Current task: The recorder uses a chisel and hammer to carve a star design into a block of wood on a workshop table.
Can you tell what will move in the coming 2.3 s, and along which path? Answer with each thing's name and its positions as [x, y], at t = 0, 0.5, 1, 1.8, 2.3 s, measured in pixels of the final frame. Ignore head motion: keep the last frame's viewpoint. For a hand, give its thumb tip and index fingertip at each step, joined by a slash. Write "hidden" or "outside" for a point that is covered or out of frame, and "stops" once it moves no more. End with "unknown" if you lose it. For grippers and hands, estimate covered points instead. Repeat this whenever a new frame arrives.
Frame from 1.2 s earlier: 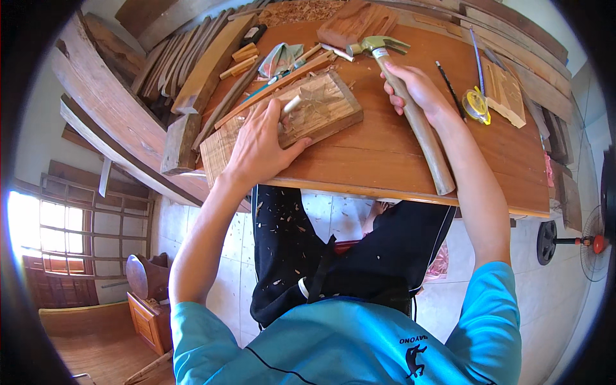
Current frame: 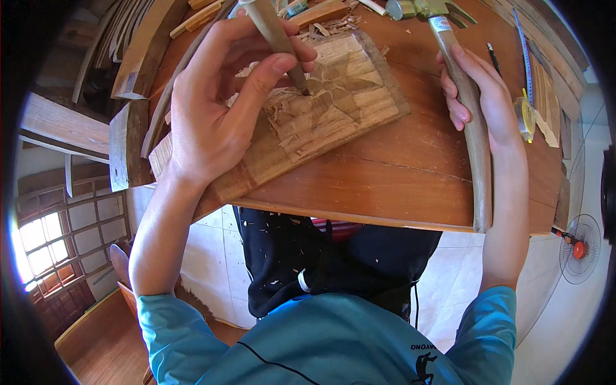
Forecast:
wood-handled chisel: [278, 38] [285, 45] [286, 48] [301, 51] [315, 38]
claw hammer with wooden handle: [467, 94] [467, 95] [468, 95] [468, 91] outside
left hand: [271, 56]/[282, 27] [277, 64]/[283, 29] [277, 68]/[284, 34] [286, 70]/[299, 42] [296, 62]/[307, 32]

